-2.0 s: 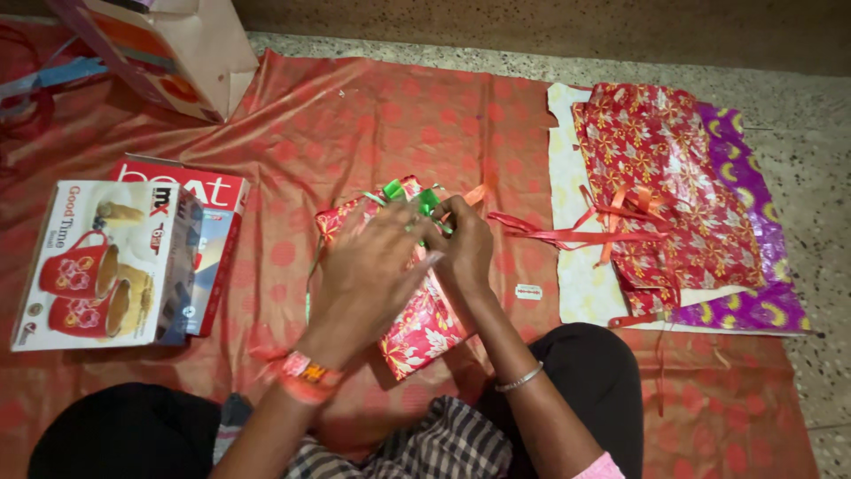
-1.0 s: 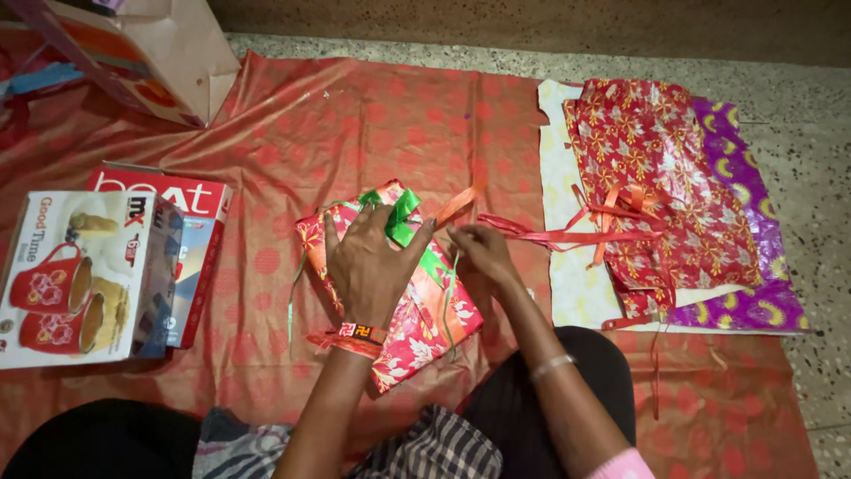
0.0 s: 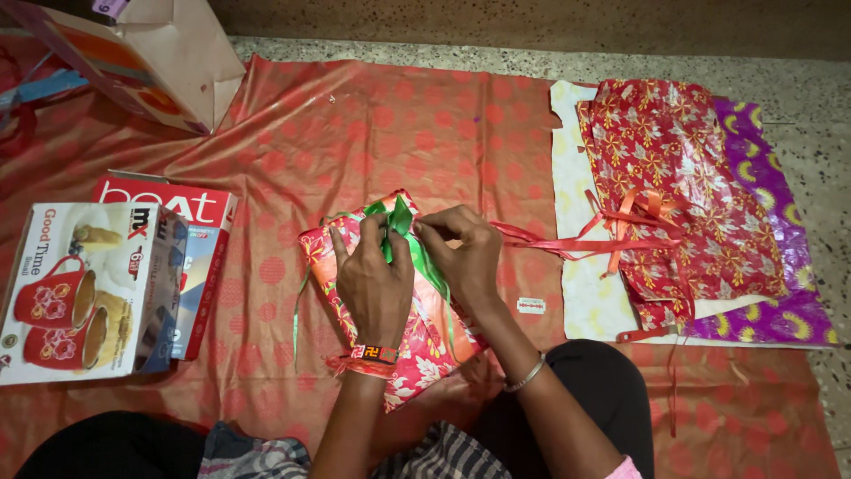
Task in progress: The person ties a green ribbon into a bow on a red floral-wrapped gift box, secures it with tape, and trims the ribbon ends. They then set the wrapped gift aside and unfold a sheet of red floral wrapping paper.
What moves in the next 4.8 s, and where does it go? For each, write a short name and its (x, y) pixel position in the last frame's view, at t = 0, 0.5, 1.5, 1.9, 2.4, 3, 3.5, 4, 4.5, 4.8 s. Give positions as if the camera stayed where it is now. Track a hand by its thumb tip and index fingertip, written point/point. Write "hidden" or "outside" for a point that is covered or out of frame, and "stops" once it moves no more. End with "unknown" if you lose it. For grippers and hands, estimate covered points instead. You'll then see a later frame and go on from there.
green ribbon bow: (396, 224) (396, 223) (397, 227) (396, 222) (399, 227) (384, 237) (384, 237) (397, 231) (404, 226) (402, 223)
orange ribbon strip: (432, 247) hidden hidden hidden (437, 325) stops
left hand: (395, 228)/(386, 216) (397, 230)/(386, 217) (398, 232)/(388, 220) (403, 234)/(388, 219) (431, 266)/(400, 219) (367, 271)/(342, 223) (383, 347)/(347, 292) (428, 284)/(393, 218) (419, 277)/(396, 220) (418, 276)/(397, 221)
right hand: (418, 226)/(421, 219) (411, 231)/(413, 221) (420, 260)/(418, 209) (410, 268)/(408, 215) (522, 244)/(523, 222) (484, 285)/(481, 270) (446, 297)/(462, 279) (478, 273)/(478, 269) (554, 233)/(557, 224) (612, 247)/(618, 242)

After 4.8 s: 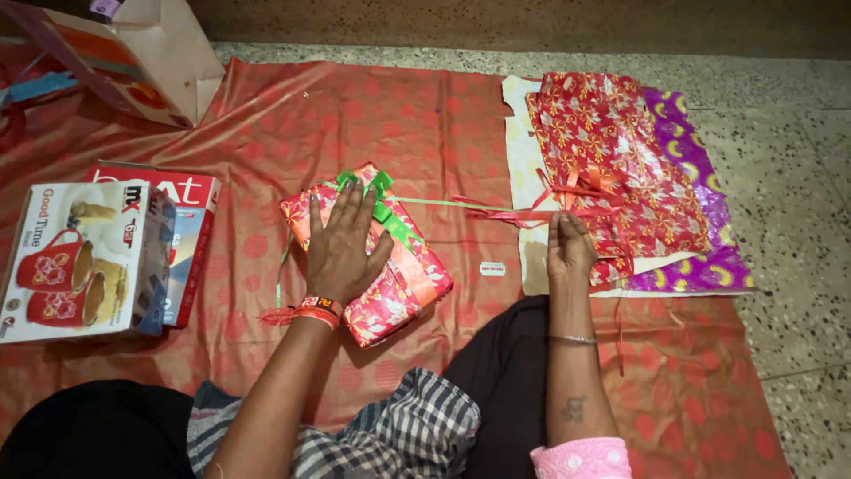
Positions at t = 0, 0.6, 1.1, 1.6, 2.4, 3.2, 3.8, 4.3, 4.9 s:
knife with red handle: (594, 285) (589, 285) (585, 286) (600, 286) (491, 235) (457, 236) (428, 224) (436, 227) (422, 197)
red floral wrapping paper sheet: (616, 173) (616, 173) (616, 173) (613, 178) (590, 154) stops
right hand: (566, 216)/(570, 212) (580, 260)/(586, 264) (590, 276)/(604, 286) (592, 274)/(613, 279) (499, 231)/(499, 225) (466, 241)/(457, 250) (431, 222)/(436, 227) (449, 231)/(452, 238) (419, 210)/(415, 202)

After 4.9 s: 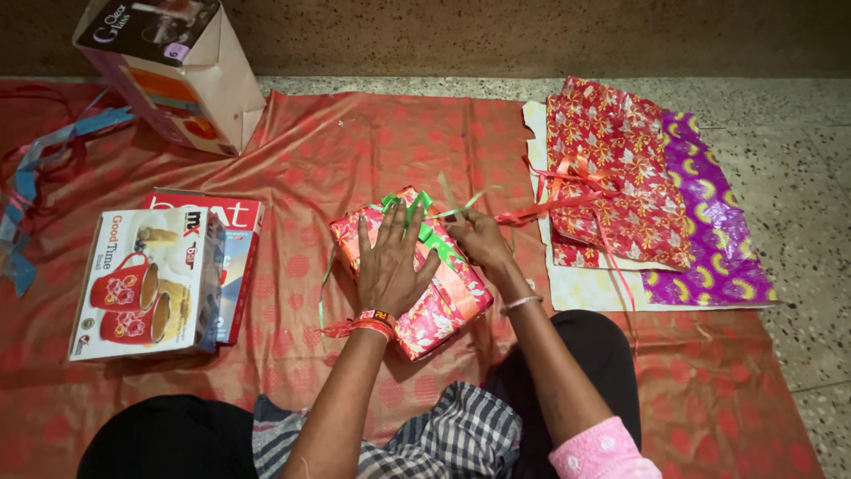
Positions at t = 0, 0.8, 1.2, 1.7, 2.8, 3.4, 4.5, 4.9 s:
knife with red handle: (460, 217) (459, 201) (461, 209) (457, 198) (444, 222) (423, 238) (481, 271) (462, 231)
left hand: (437, 251)/(417, 200) (434, 247)/(407, 198) (433, 241)/(405, 197) (424, 222)/(402, 201) (410, 215)/(403, 200) (412, 217)/(404, 201) (431, 247)/(407, 202) (429, 248)/(407, 203)
right hand: (450, 229)/(446, 221) (431, 220)/(433, 215) (427, 215)/(430, 206) (430, 213)/(426, 212) (422, 217)/(424, 214) (425, 234)/(418, 228) (490, 276)/(485, 279) (467, 238)/(462, 233)

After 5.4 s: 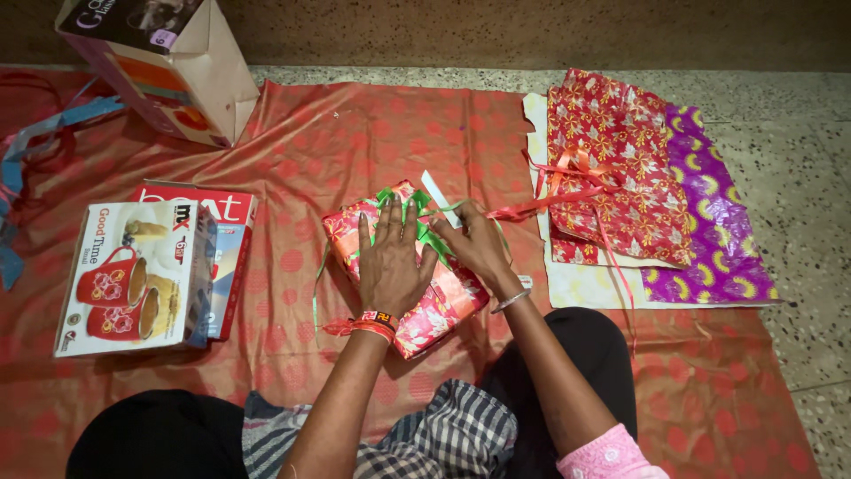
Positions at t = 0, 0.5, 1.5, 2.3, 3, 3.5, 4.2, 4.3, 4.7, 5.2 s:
knife with red handle: (451, 216) (445, 208) (481, 219) (546, 224) (596, 230) (626, 239) (664, 254) (666, 256) (724, 275) (689, 287)
right hand: (436, 220)/(450, 223) (433, 209)/(451, 219) (479, 207)/(480, 225) (554, 214)/(550, 234) (605, 218)/(599, 237) (634, 223)/(628, 241) (673, 240)/(665, 256) (678, 242)/(669, 258) (738, 253)/(732, 275) (704, 272)/(699, 290)

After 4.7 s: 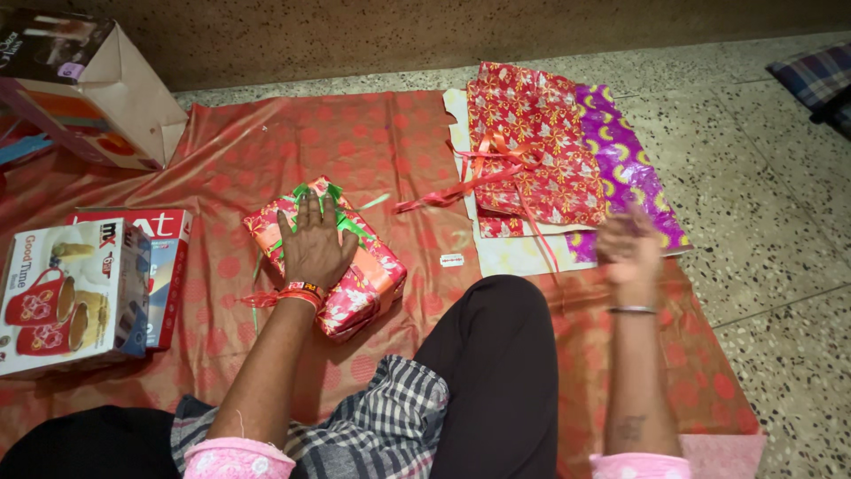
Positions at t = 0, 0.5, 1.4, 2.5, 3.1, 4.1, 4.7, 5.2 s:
knife with red handle: (625, 224) (592, 237) (391, 226) (410, 185) (389, 192) (467, 220) (386, 221) (405, 302)
right hand: (634, 202)/(630, 223) (602, 222)/(600, 238) (398, 232)/(404, 228) (410, 186)/(423, 212) (387, 191)/(401, 221) (449, 247)/(458, 242) (387, 221)/(384, 211) (399, 305)/(389, 290)

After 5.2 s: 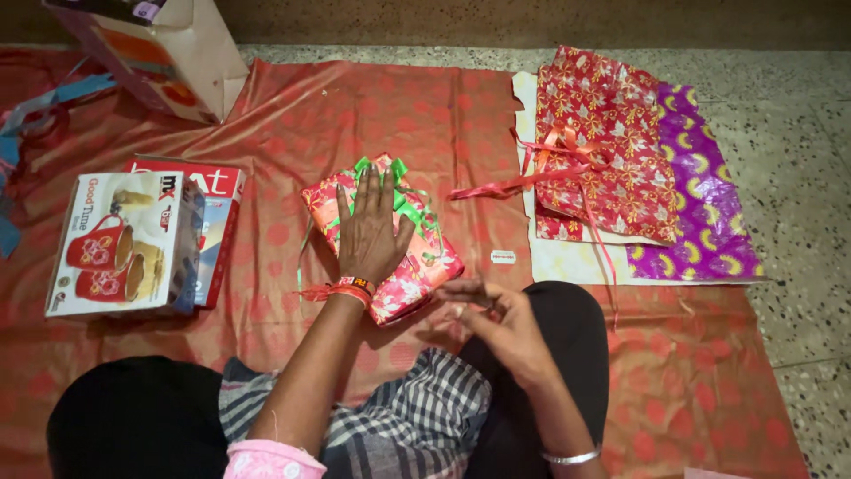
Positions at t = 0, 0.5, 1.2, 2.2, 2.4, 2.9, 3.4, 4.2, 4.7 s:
green ribbon bow: (382, 181) (381, 180) (368, 187) (368, 187) (368, 187) (368, 187) (360, 198) (344, 200) (353, 193)
knife with red handle: (465, 305) (455, 266) (501, 250) (499, 255) (517, 240) (535, 234) (533, 237) (353, 184) (343, 193)
left hand: (407, 216)/(384, 167) (408, 218)/(389, 166) (373, 206)/(365, 171) (301, 203)/(306, 193) (290, 239)/(304, 229) (302, 198)/(318, 195) (290, 231)/(292, 254) (291, 240)/(301, 261) (297, 194)/(309, 217)
right hand: (460, 307)/(450, 289) (451, 270)/(445, 253) (476, 258)/(472, 255) (469, 269)/(477, 267) (484, 251)/(490, 250) (507, 242)/(507, 244) (506, 241)/(507, 244) (356, 193)/(357, 198) (339, 226)/(362, 209)

